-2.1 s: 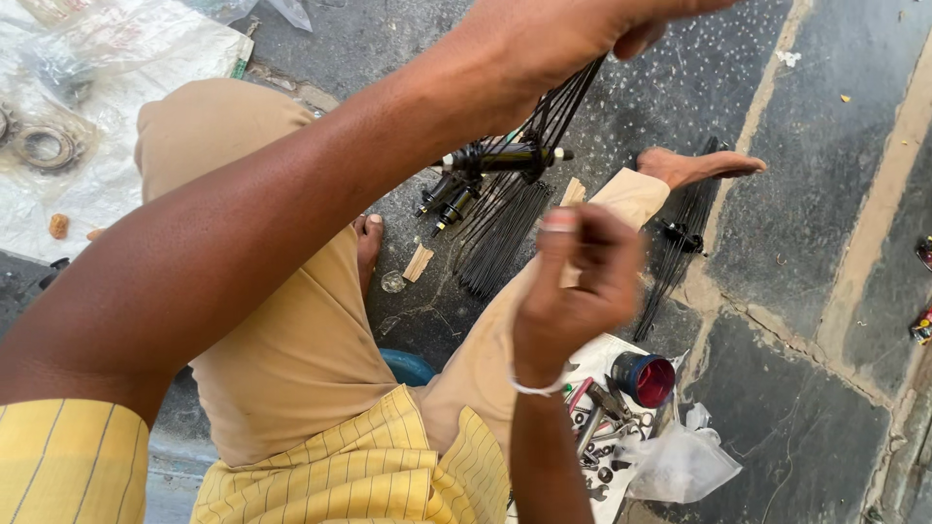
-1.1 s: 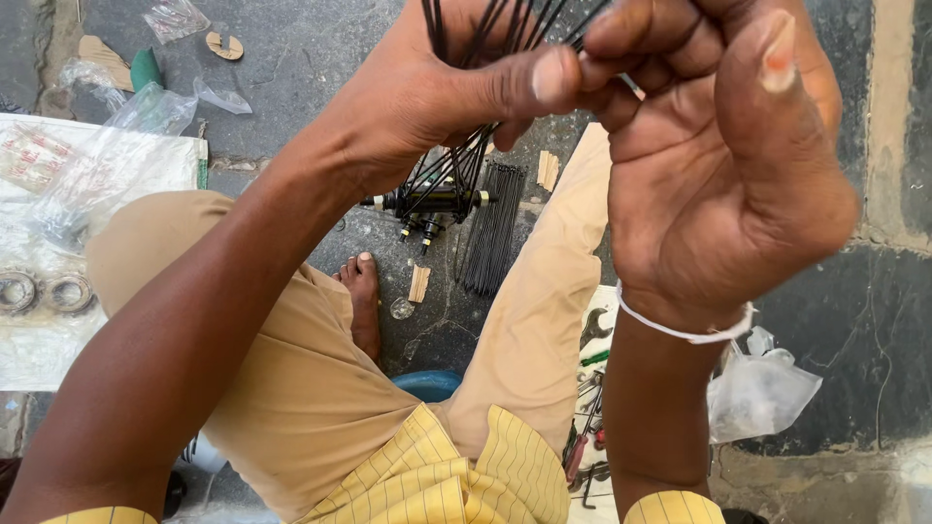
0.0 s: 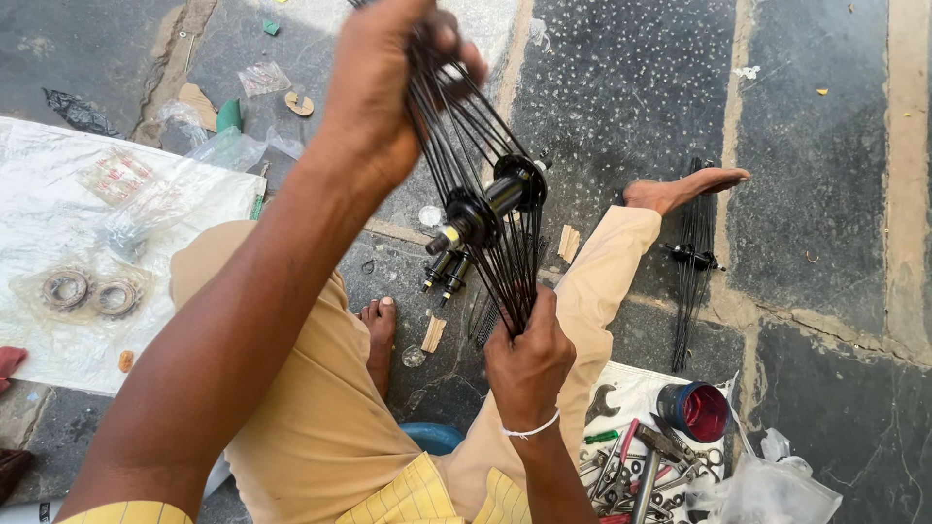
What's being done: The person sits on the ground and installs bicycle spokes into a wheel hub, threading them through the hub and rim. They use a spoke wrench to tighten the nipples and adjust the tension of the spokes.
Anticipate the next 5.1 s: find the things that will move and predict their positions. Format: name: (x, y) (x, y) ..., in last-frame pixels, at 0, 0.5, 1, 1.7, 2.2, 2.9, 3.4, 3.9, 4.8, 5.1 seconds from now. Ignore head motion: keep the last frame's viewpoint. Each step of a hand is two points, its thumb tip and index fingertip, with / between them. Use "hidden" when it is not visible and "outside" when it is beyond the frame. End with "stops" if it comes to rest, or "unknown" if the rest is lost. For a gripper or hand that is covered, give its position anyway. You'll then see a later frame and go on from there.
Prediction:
black hub laced with spokes: (492, 199) (444, 227) (469, 234) (432, 241) (482, 287) (615, 226) (775, 180) (869, 153) (720, 261) (703, 269)
left hand: outside/(423, 21) (446, 6)/(425, 71) (485, 30)/(451, 108) (586, 215)/(567, 193) (526, 77)/(512, 148) (528, 50)/(526, 70) (663, 128)/(668, 138) (403, 286)/(395, 282) (347, 339)/(341, 335) (347, 339)/(343, 334)
right hand: (508, 310)/(521, 292) (438, 322)/(465, 293) (483, 235)/(499, 248) (702, 308)/(625, 293) (546, 212)/(451, 236) (772, 411)/(810, 401) unknown

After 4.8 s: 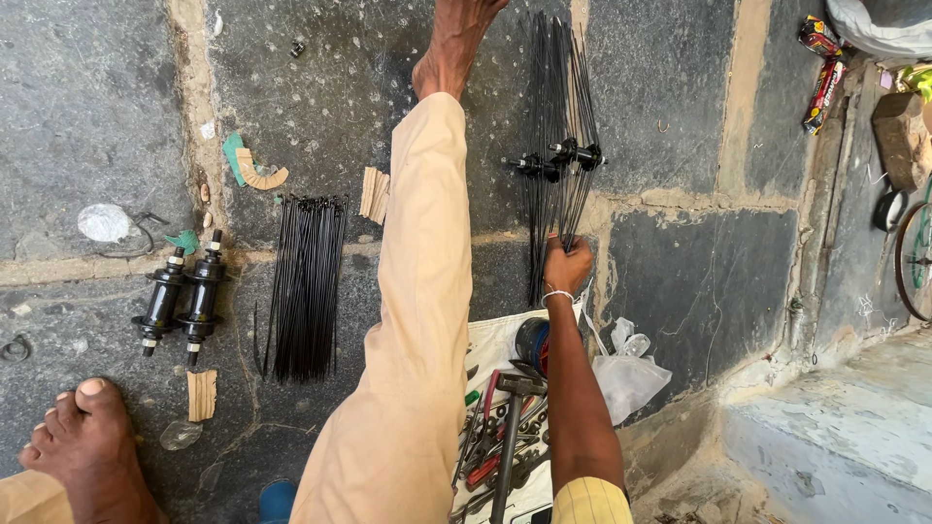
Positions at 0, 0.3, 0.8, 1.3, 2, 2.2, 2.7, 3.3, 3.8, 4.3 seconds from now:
black hub laced with spokes: (578, 153) (560, 164) (555, 169) (562, 171) (559, 179) stops
black bicycle hub with axle: (204, 297) (204, 297) (204, 297) (204, 297) (204, 297) (216, 271) outside outside outside outside
left hand: (90, 399)/(75, 397) (88, 402)/(76, 397) (83, 410)/(79, 408) (61, 383)/(49, 375) unknown
right hand: (552, 234)/(561, 243) (538, 240)/(550, 248) (531, 248)/(544, 252) (521, 254)/(554, 242) (228, 271)/(254, 286) (222, 273)/(239, 292) (331, 393)/(278, 326) (381, 337)/(313, 303) (253, 397)/(283, 346) (296, 361)/(322, 300)

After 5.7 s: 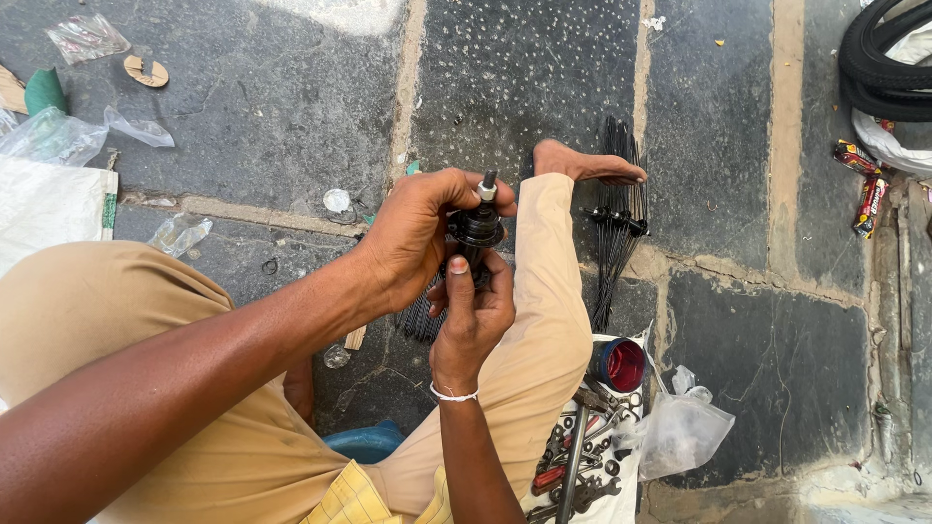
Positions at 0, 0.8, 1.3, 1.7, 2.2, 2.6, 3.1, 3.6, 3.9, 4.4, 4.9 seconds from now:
black bicycle hub with axle: (473, 233) (448, 251) (450, 280) (448, 310) (442, 302) (472, 317) (467, 330) (477, 320) (486, 301) (468, 304) (469, 309)
red-handled screwdriver: hidden hidden hidden hidden hidden (601, 392) (572, 375) (578, 373) (595, 371) hidden hidden
left hand: (470, 195)/(501, 201) (475, 195)/(474, 197) (492, 242)/(498, 246) (481, 262)/(484, 279) (467, 251)/(474, 258) (482, 230)/(519, 291) (479, 308)/(527, 304) (493, 310)/(522, 296) (500, 316)/(509, 283) (507, 273)/(507, 277) (519, 240)/(500, 308)
right hand: (460, 261)/(468, 248) (517, 319)/(520, 295) (508, 402)/(512, 412) (512, 398)/(525, 404) (524, 445)/(543, 446) (592, 397)/(599, 389) (585, 412)/(594, 370) (588, 414)/(596, 373) (599, 423)/(605, 378) (523, 406)/(527, 410) (610, 286)/(515, 260)

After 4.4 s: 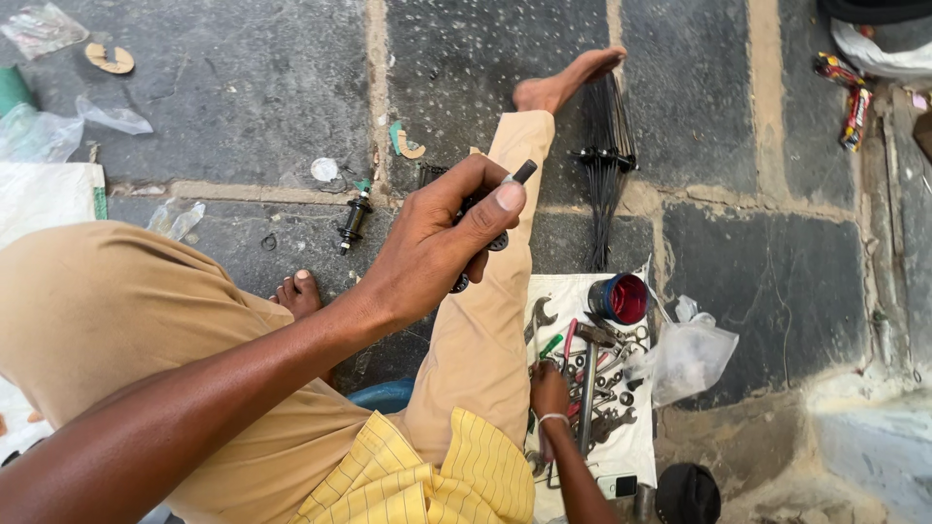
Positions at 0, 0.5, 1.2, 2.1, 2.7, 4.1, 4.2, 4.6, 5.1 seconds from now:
black bicycle hub with axle: (478, 233) (478, 243) (462, 225) (430, 160) (428, 160) (391, 156) (395, 148) (404, 108) (430, 137)
small bunch of black spokes: hidden hidden hidden hidden hidden hidden hidden (459, 223) (496, 202)
left hand: (511, 195)/(511, 205) (518, 165)/(507, 241) (487, 140)/(483, 217) (404, 72)/(424, 88) (396, 72)/(428, 93) (363, 79)/(378, 93) (369, 74)/(383, 88) (436, 90)/(429, 88) (465, 126)/(455, 112)
right hand: (537, 353)/(540, 356) (609, 201)/(516, 192) (594, 193)/(514, 176) (449, 230)/(418, 233) (471, 231)/(433, 233) (445, 211)/(460, 214) (445, 216)/(458, 218) (453, 219)/(459, 225) (502, 183)/(500, 190)

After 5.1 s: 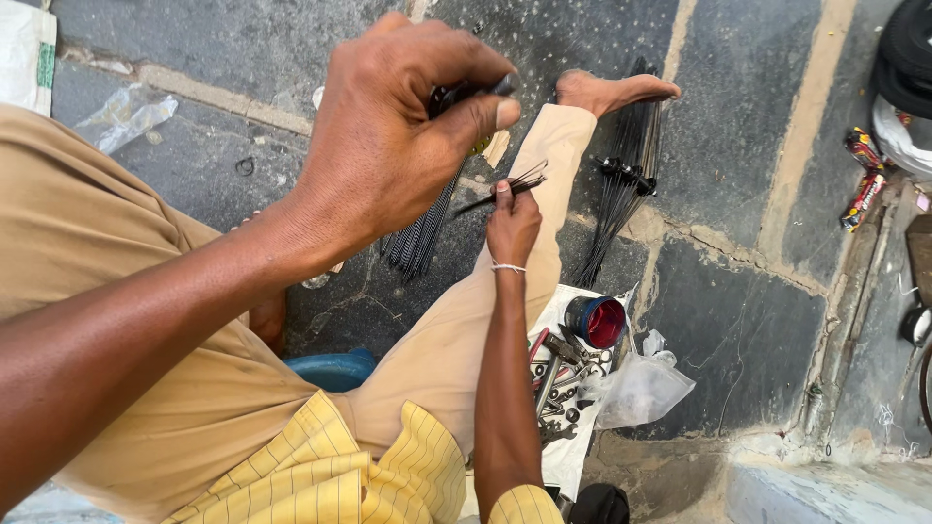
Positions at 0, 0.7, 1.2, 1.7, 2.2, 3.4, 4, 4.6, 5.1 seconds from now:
black bicycle hub with axle: (459, 111) (472, 151) (512, 106) (513, 116) (496, 90) (496, 85) (491, 87) (496, 95) (498, 99)
small bunch of black spokes: (502, 191) (778, 249) outside outside (784, 70) (663, 50) (841, 55) (708, 83) (848, 83)
left hand: (505, 110)/(498, 89) (525, 160)/(521, 134) (573, 122)/(572, 92) (560, 127)/(569, 96) (547, 94)/(554, 67) (545, 82)/(556, 51) (544, 84)/(555, 50) (539, 96)/(551, 71) (546, 87)/(549, 61)
right hand: (516, 173)/(511, 179) (858, 243)/(873, 215) outside (903, 8)/outside (753, 56)/(761, 51) (631, 70)/(652, 68) outside/(891, 12) outside outside/(866, 25)

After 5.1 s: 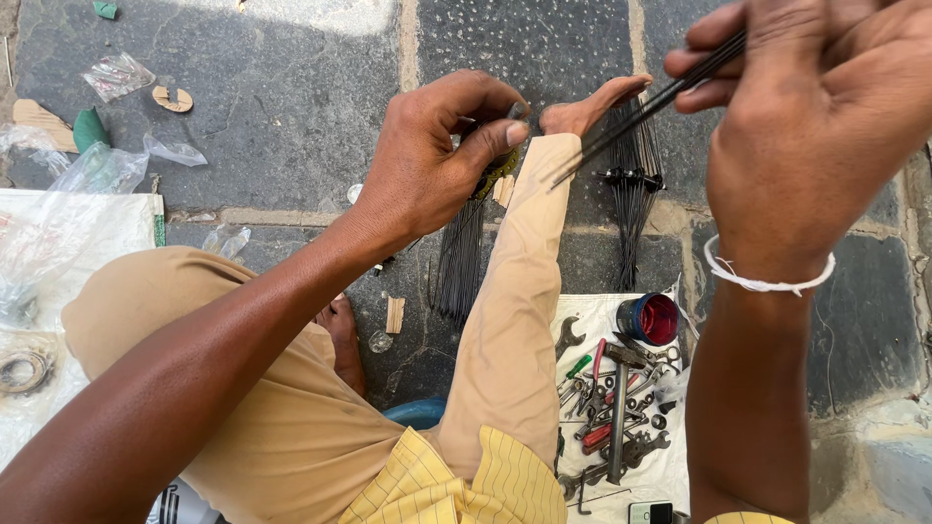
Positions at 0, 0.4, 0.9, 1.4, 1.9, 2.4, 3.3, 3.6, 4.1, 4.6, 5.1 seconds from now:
black bicycle hub with axle: (489, 148) (490, 154) (488, 152) (484, 140) (488, 141) (490, 148) (487, 145) (494, 139) (484, 125) (488, 131) (492, 136)
small bunch of black spokes: (706, 65) (689, 59) (676, 56) (536, 68) (683, 54) (624, 62) (664, 47) (539, 71) (684, 32) (654, 34) (556, 85)
left hand: (520, 130)/(517, 112) (524, 141)/(517, 120) (523, 139)/(516, 122) (516, 121)/(518, 102) (525, 123)/(526, 107) (523, 132)/(527, 116) (520, 127)/(526, 110) (519, 122)/(525, 102) (509, 105)/(515, 84) (514, 115)/(520, 94) (518, 122)/(522, 101)
right hand: (750, 3)/(702, 30) (744, 3)/(701, 29) (730, 15)/(711, 12) (569, 82)/(568, 80) outside/(690, 24) outside/(615, 20) outside/(660, 9) (567, 45)/(567, 52) outside outside outside

